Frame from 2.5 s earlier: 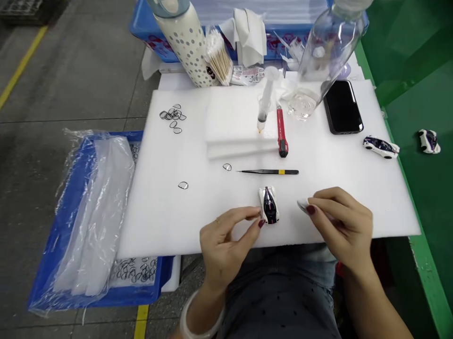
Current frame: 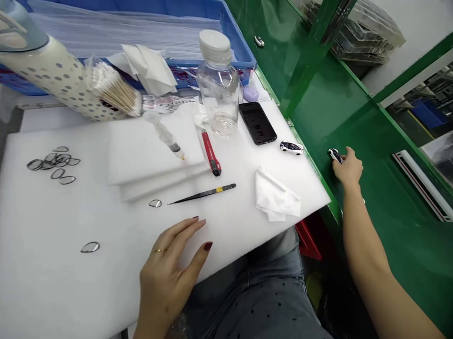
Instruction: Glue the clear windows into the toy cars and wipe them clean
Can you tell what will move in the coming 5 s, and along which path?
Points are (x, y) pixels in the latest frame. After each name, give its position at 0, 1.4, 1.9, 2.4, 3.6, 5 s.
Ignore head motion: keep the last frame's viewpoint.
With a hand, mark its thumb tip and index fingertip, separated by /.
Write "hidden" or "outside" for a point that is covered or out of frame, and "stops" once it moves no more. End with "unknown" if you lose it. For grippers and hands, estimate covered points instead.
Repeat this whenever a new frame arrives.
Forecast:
white and navy toy car: (335, 155) (216, 228) (217, 227) (219, 227) (214, 234) (214, 234)
glue syringe: (167, 137) (244, 200) (247, 204) (235, 205) (159, 133) (159, 133)
left hand: (205, 240)/(205, 222) (229, 229)/(220, 214) stops
right hand: (335, 160)/(345, 150) (195, 217)/(199, 221) (215, 189)/(223, 226) (216, 181)/(244, 213) (298, 172)/(296, 172) unknown

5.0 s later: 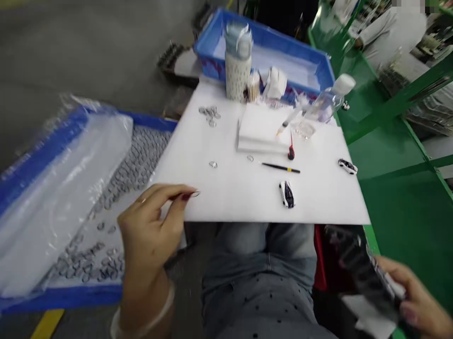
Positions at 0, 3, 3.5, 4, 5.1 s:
clear black-rimmed window: (195, 194) hidden hidden (261, 237) (276, 237)

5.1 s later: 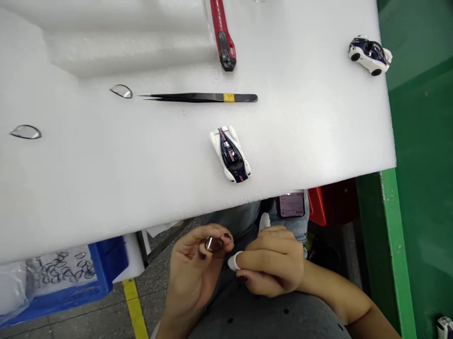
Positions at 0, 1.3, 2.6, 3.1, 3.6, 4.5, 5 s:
white and navy toy car: (230, 154) (230, 154) (239, 157) (241, 158) (241, 159) (235, 149) (235, 149)
white wiping cloth: (236, 261) (284, 174) (273, 163) (274, 162) (274, 161) (349, 72) (349, 72)
clear black-rimmed window: (214, 244) (178, 227) hidden hidden hidden hidden hidden
left hand: (208, 248)/(218, 236) (196, 227)/(179, 218) (226, 159)/(225, 138) (223, 160)/(225, 134) (220, 164)/(219, 133) (208, 164)/(187, 117) unknown
right hand: (243, 275)/(233, 267) (275, 188)/(261, 178) (245, 151)/(246, 151) (247, 154)/(247, 151) (250, 154)/(247, 151) (287, 198)/(303, 179) (286, 195)/(298, 173)

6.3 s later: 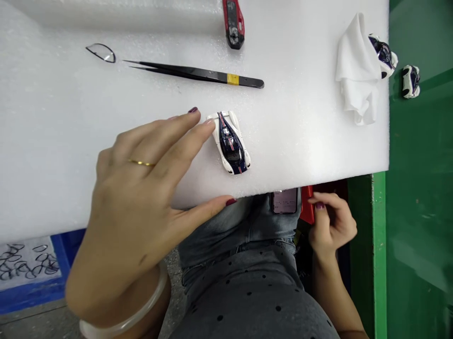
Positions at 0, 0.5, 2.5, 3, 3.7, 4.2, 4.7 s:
white and navy toy car: (229, 142) (231, 145) (215, 150) (215, 150) (234, 154) (232, 146) (407, 160)
left hand: (234, 193)/(216, 123) (242, 170)/(228, 113) unknown
right hand: (315, 205)/(310, 196) (218, 291)/(202, 275) (356, 212)/(331, 210) (371, 215)/(337, 211) (256, 185)/(235, 163) (201, 160)/(192, 109) (389, 171)/(430, 142)

